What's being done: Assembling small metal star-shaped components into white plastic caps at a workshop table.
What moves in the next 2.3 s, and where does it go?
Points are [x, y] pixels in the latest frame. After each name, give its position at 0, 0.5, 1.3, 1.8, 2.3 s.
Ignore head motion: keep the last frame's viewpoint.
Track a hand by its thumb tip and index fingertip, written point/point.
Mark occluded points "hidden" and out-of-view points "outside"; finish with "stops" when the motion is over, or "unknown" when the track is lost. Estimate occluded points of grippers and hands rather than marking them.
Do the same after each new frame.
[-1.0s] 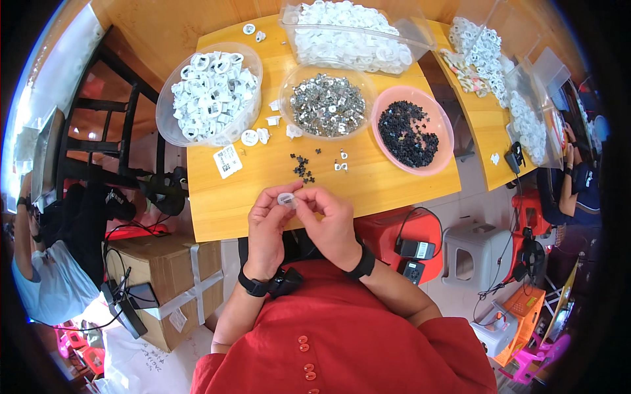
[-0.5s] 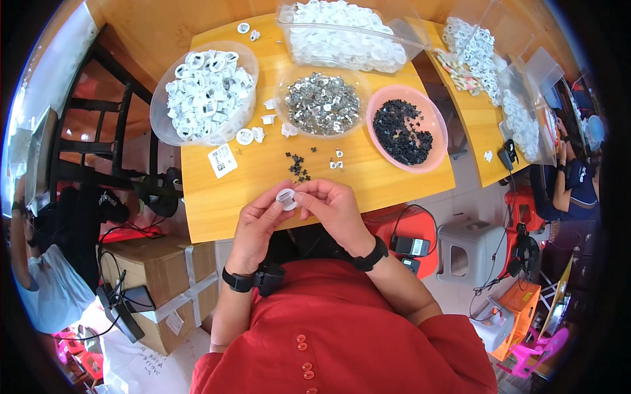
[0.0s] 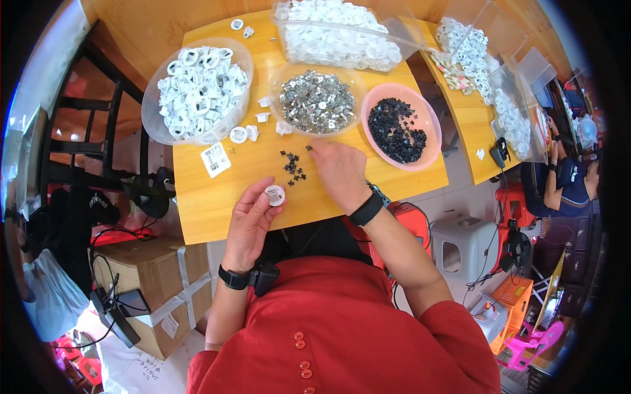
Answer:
round white plastic cap: [275, 195] [275, 196] [269, 201] [271, 206] [274, 209]
small black star-shaped component: [309, 148] [306, 149] [297, 172] [289, 191] [288, 191]
left hand: [263, 196]/[270, 178] [263, 194]/[272, 179] [284, 190]/[288, 191] [279, 193]/[282, 194] [279, 193]/[282, 196]
right hand: [319, 152]/[319, 156] [316, 154]/[316, 152] [308, 195]/[302, 186] [303, 198]/[302, 192] [298, 196]/[299, 190]

